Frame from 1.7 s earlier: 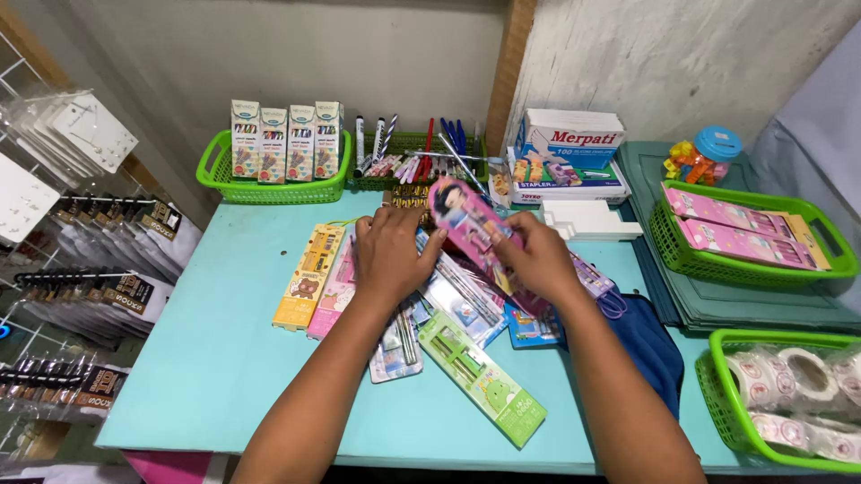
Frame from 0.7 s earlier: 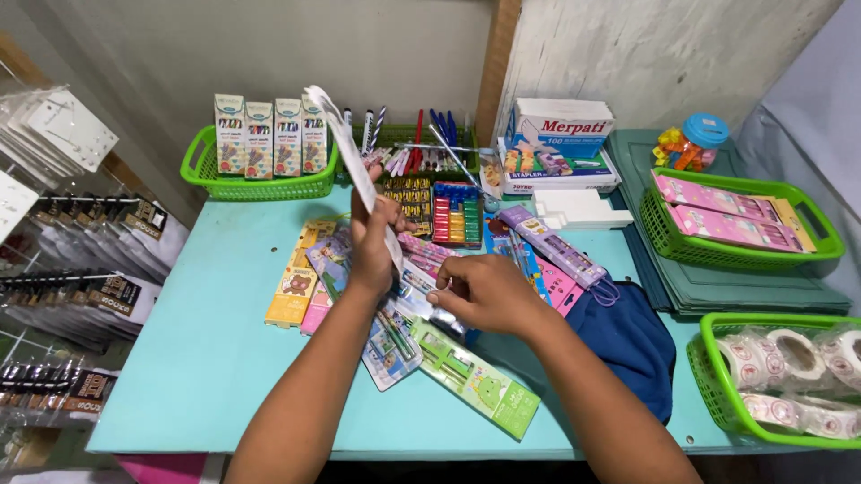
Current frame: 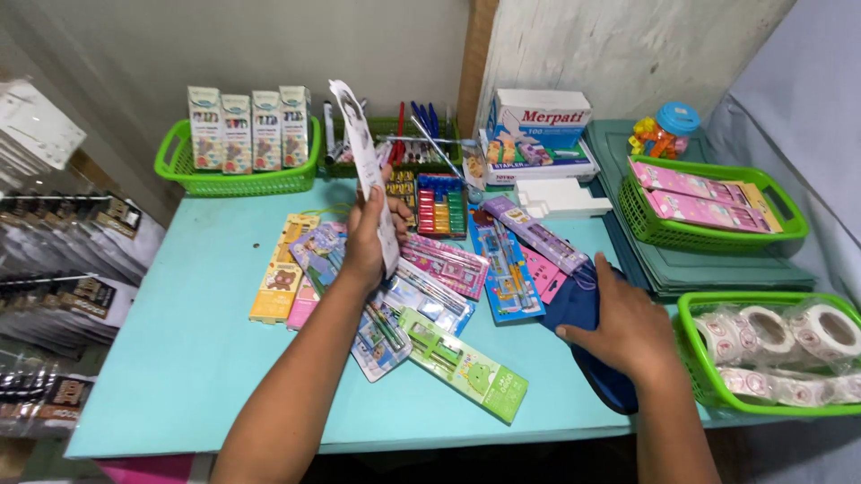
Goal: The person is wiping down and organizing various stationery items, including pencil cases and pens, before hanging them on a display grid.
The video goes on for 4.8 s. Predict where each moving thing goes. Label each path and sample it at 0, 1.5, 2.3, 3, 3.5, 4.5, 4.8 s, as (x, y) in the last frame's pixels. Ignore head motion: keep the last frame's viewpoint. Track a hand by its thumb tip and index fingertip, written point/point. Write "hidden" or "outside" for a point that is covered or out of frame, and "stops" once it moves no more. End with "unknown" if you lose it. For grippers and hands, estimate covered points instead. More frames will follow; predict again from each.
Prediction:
pink Snow White stationery pack: (369, 175) (339, 170) (446, 219) (461, 209) (460, 211) outside outside
dark blue cloth: (595, 329) (393, 250) (484, 189) (522, 192) (517, 186) (502, 229) (502, 229)
left hand: (374, 188)/(387, 168) (312, 186)/(367, 152) (417, 232)/(465, 232) (456, 244)/(430, 197) (458, 243)/(433, 197) (55, 304)/(33, 297) outside
right hand: (563, 325)/(602, 248) (417, 276)/(399, 246) (486, 206)/(488, 179) (523, 199)/(552, 160) (526, 198)/(528, 178) (164, 275)/(162, 258) (119, 348)/(128, 335)

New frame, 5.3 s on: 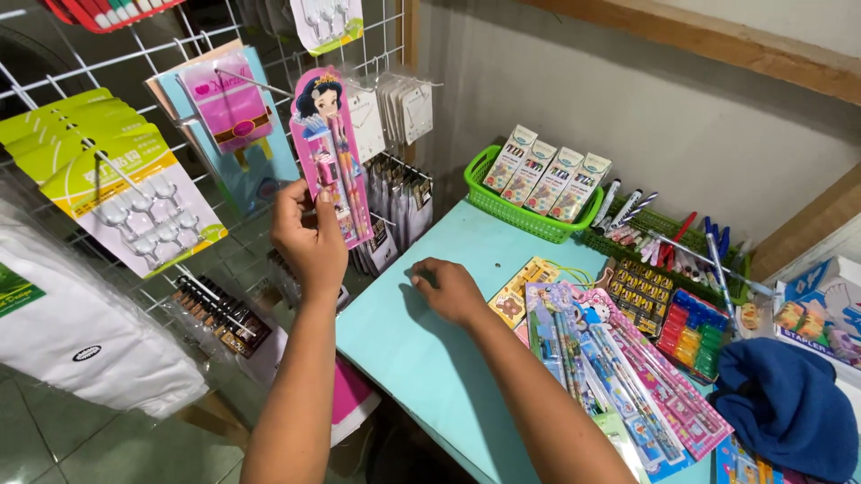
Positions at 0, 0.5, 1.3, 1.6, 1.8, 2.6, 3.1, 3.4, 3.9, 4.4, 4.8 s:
pink Snow White stationery pack: (332, 159) (322, 160) (275, 123) (333, 162) stops
pink Hello Kitty stationery pack: (657, 374) (657, 374) (657, 374) (657, 374) (664, 366) (692, 333) (707, 308) (677, 275) (739, 301) (719, 265) (730, 269)
dark blue cloth: (787, 406) (787, 406) (787, 406) (787, 406) (787, 406) (787, 406) (787, 406) (795, 387) (762, 336) (664, 320) (797, 334)
left hand: (324, 193)/(317, 186) (310, 185)/(303, 181) (292, 188)/(265, 187) (483, 236)/(474, 226) (584, 270)/(576, 258) (658, 313)/(648, 278) (673, 321)/(677, 315) (645, 281)/(653, 278) (677, 314)/(693, 293) (640, 286)/(675, 296) (731, 368)/(753, 344)
right hand: (414, 279)/(415, 271) (413, 283)/(416, 270) (417, 278)/(417, 264) (471, 280)/(470, 264) (588, 290)/(591, 278) (681, 353)/(698, 343) (711, 338)/(718, 322) (759, 371)/(832, 355) (765, 356)/(821, 331) (633, 364)/(658, 332) (750, 361)/(809, 331)

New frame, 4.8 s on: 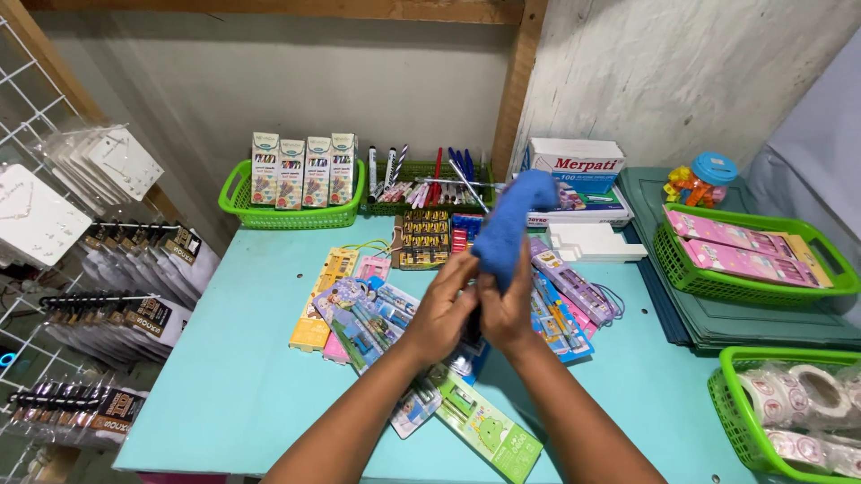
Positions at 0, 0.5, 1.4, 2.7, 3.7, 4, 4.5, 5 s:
pink Hello Kitty stationery pack: (421, 213) (428, 214) (393, 234) (453, 225) outside outside outside outside
dark blue cloth: (509, 231) (449, 268) (455, 272) (479, 295) (465, 297) stops
left hand: (475, 286)/(485, 255) (418, 263)/(430, 237) (379, 246)/(370, 229) (443, 265)/(434, 229) outside outside outside outside
right hand: (487, 271)/(511, 226) (426, 320)/(429, 274) (431, 302)/(440, 276) (472, 282)/(485, 274) (52, 358)/(47, 349) (40, 358)/(33, 353) (26, 357)/(23, 342) outside

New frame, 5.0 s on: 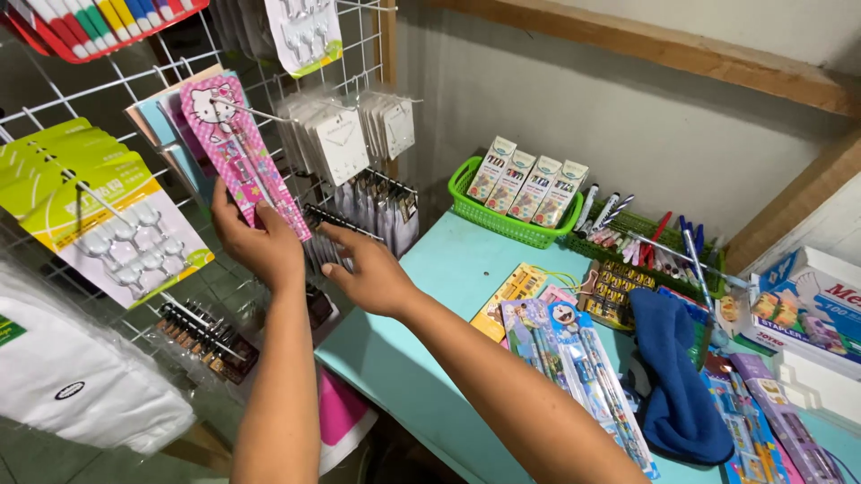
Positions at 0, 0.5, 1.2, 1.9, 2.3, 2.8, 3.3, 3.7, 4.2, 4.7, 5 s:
blue bear stationery pack: (737, 423) (737, 423) (737, 423) (737, 423) (757, 404) (792, 440) (646, 296) (629, 290) (681, 312) (729, 338) (733, 358)
dark blue cloth: (675, 376) (675, 376) (675, 376) (675, 376) (675, 376) (675, 376) (702, 376) (707, 381) (680, 365) (760, 357) (776, 343)
left hand: (258, 205)/(222, 175) (409, 245)/(391, 224) (646, 330)/(641, 303) (688, 325)/(687, 307) (704, 329)/(701, 312) (720, 349)/(718, 323) (646, 275)/(679, 277) (627, 268)/(660, 266) (670, 304)/(719, 316) (717, 360)/(748, 351) (717, 395)/(750, 372)
right hand: (325, 269)/(325, 220) (442, 271)/(442, 239) (714, 380)/(727, 373) (742, 413)/(786, 402) (756, 417)/(790, 408) (803, 416)/(803, 410) (709, 379)/(736, 347) (737, 384)/(749, 386) (669, 390)/(699, 360) (809, 369)/(845, 341) (780, 358)/(832, 332)

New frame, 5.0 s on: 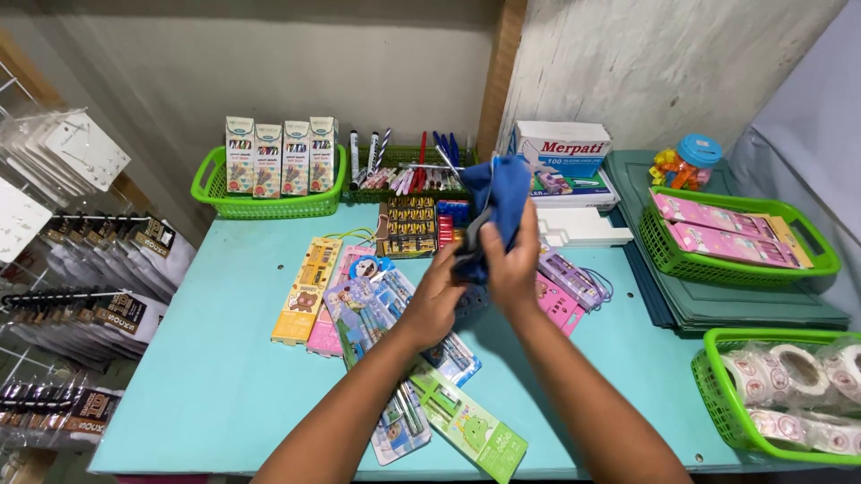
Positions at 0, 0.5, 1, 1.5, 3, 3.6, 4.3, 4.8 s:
blue bear stationery pack: (478, 239) (488, 213) (468, 213) (412, 174) (505, 224) (508, 234) (478, 203) (458, 194)
dark blue cloth: (495, 212) (489, 239) (539, 208) (434, 251) (536, 212) (530, 222) (508, 231) (478, 219)
left hand: (465, 281)/(478, 249) (474, 285)/(456, 210) (450, 251)/(448, 233) (383, 221)/(398, 194) (488, 273)/(489, 231) (492, 277)/(497, 238) (470, 252)/(451, 209) (455, 242)/(447, 210)
right hand: (488, 226)/(511, 187) (495, 227)/(502, 208) (523, 225)/(556, 208) (419, 293)/(421, 255) (526, 224)/(546, 186) (522, 223)/(536, 188) (487, 227)/(494, 202) (467, 238)/(487, 206)

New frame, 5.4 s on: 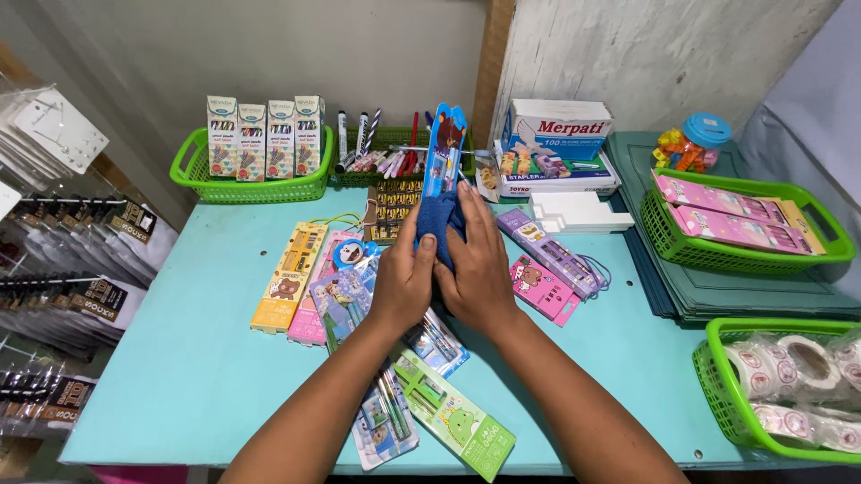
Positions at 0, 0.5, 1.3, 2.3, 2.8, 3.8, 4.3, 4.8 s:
blue bear stationery pack: (441, 188) (507, 228) (304, 163) outside outside outside hidden hidden
blue Doraemon stationery pack: (410, 312) (410, 312) (410, 312) (410, 312) (410, 312) (410, 312) (397, 307) (455, 226)
dark blue cloth: (439, 231) (541, 213) (508, 239) stops
left hand: (431, 236)/(421, 200) (473, 274)/(489, 230) (289, 233)/(279, 199) outside outside (372, 261)/(356, 229) (367, 208)/(360, 189) (426, 233)/(398, 208)
right hand: (437, 257)/(442, 222) (542, 201)/(550, 188) (317, 261)/(332, 192) outside outside (430, 263)/(433, 246) (390, 327)/(407, 285) (457, 244)/(464, 228)

